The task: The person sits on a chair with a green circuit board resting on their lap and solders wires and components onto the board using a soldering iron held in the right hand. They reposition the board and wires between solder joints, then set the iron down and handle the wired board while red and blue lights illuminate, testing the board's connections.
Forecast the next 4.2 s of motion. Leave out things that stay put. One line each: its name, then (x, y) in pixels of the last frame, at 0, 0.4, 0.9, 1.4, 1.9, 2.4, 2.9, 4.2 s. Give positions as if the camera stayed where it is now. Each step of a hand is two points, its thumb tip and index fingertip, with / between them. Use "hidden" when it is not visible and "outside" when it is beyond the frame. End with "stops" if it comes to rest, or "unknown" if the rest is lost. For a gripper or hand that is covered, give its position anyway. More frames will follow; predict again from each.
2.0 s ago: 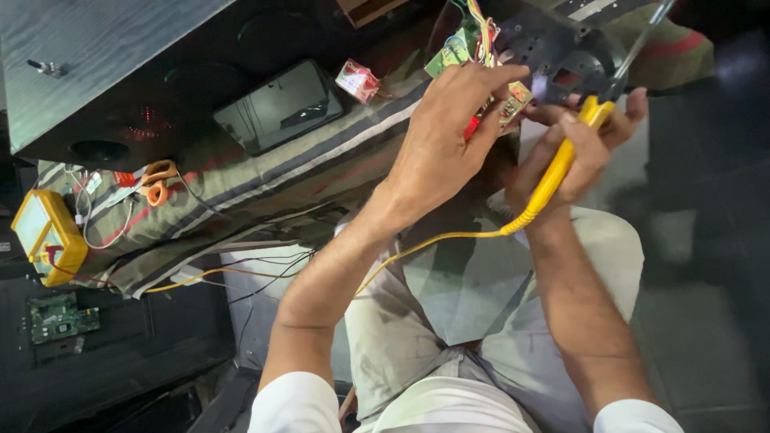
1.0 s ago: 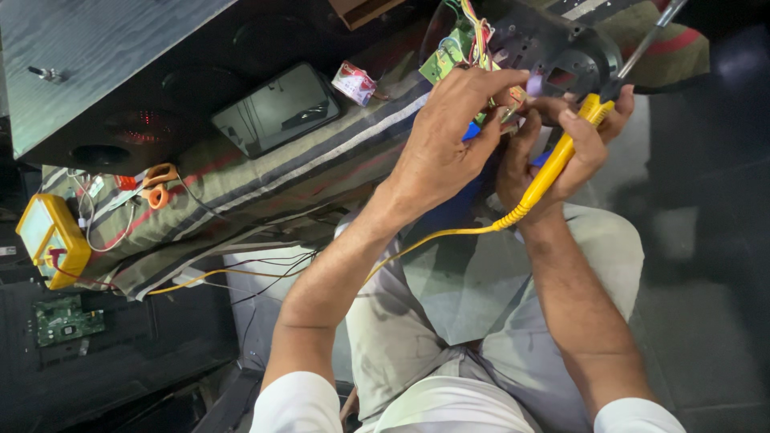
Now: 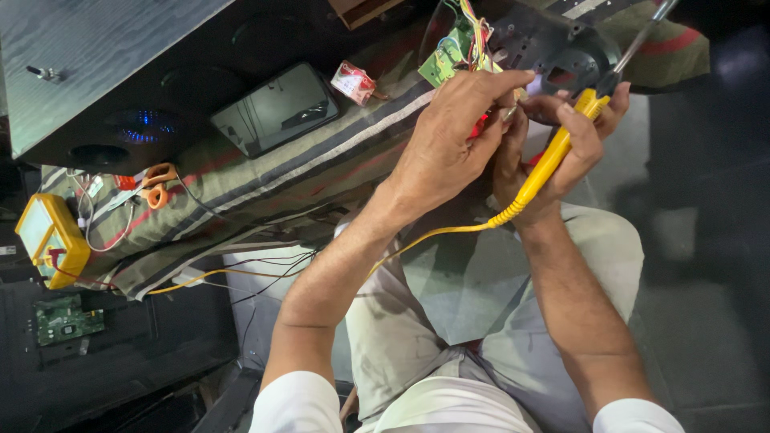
left hand: (505, 119)/(527, 75) (499, 122)/(526, 80) (500, 124)/(525, 81) (498, 122)/(527, 76) (500, 122)/(522, 80) (495, 126)/(505, 102) (499, 132)/(504, 108) (502, 127)/(505, 109)

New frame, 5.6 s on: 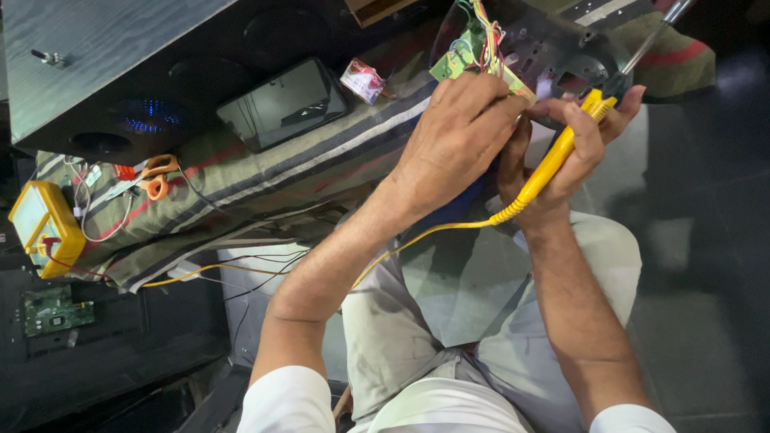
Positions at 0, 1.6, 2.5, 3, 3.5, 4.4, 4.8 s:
yellow soldering iron: (570, 135) hidden (148, 95) (134, 97) (121, 100) (98, 64) (98, 64)
green circuit board with wires and LEDs: (508, 87) hidden hidden hidden hidden (500, 99) (497, 100)
left hand: (512, 132)/(524, 103) (514, 84)/(497, 68) unknown
right hand: (521, 121)/(566, 112) outside (154, 110)/(140, 104) unknown

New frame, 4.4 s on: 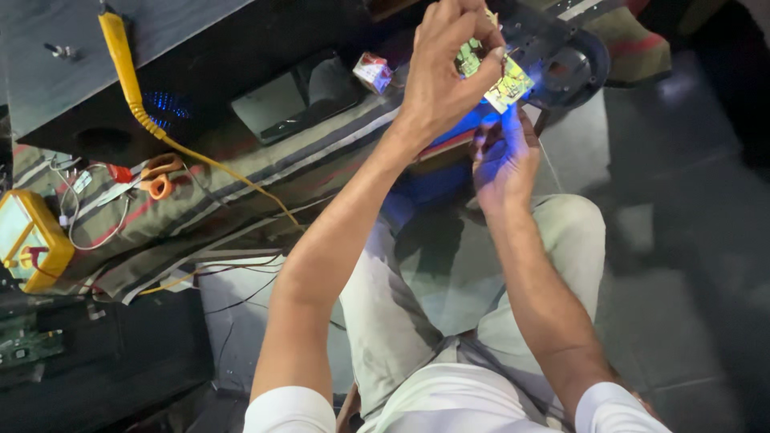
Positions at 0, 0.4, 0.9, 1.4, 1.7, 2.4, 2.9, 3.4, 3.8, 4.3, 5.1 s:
green circuit board with wires and LEDs: (502, 82) (500, 82) (483, 83) (486, 87) (490, 85) (496, 87) (496, 87) (498, 85) (497, 75) (503, 46) (506, 31)
left hand: (496, 59)/(490, 47) (495, 57)/(486, 48) (480, 60)/(476, 53) (477, 60)/(472, 52) (475, 60)/(472, 52) (475, 62)/(472, 52) (475, 63)/(470, 53) (474, 61)/(471, 51) (475, 45)/(471, 37) (471, 14)/(466, 13) outside/(473, 4)
right hand: (513, 110)/(506, 101) (512, 108)/(500, 120) (487, 122)/(476, 122) (485, 119)/(480, 115) (487, 112)/(480, 113) (501, 105)/(483, 109) (502, 113)/(488, 103) (506, 112)/(490, 102) (483, 108)/(478, 112) (481, 69)/(493, 63) (480, 74)/(495, 58)

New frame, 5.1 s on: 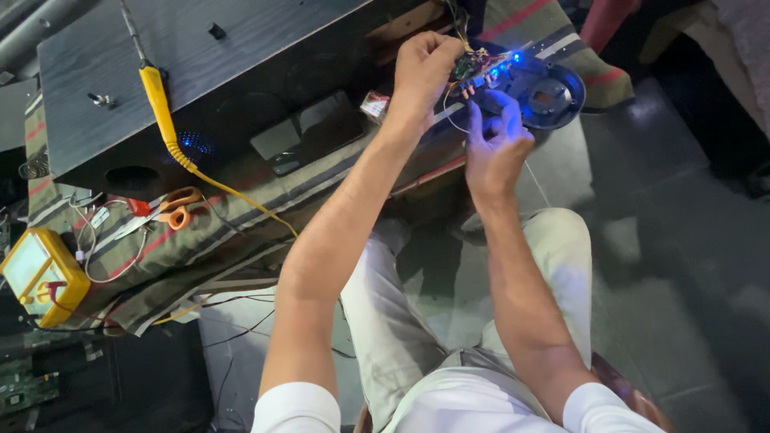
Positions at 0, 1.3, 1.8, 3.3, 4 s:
green circuit board with wires and LEDs: (491, 71) (491, 71) (491, 69) (493, 78) (495, 97)
left hand: (461, 41)/(461, 50) (458, 44)/(461, 53) (454, 48)/(456, 58) (456, 60)/(456, 65) (463, 87)/(457, 81)
right hand: (471, 106)/(483, 93) (474, 97)/(474, 91) (477, 99)/(462, 106) (524, 119)/(527, 114) (688, 103)/(660, 97)

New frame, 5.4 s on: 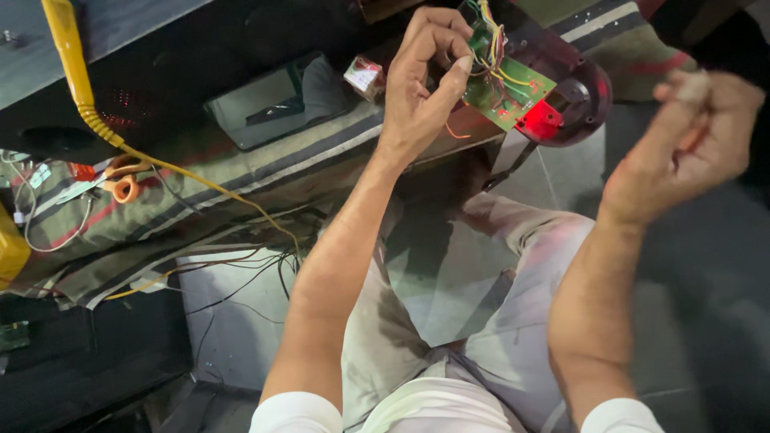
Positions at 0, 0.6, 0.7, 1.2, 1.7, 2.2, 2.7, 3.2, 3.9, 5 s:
right hand: (693, 88)/(680, 91) (549, 122)/(562, 113) (547, 123)/(562, 114) (532, 130)/(551, 115) (515, 129)/(539, 119) (513, 128)/(538, 122) (511, 128)/(533, 118) (511, 121)/(536, 118) (593, 138)/(606, 122) (518, 125)/(534, 125)

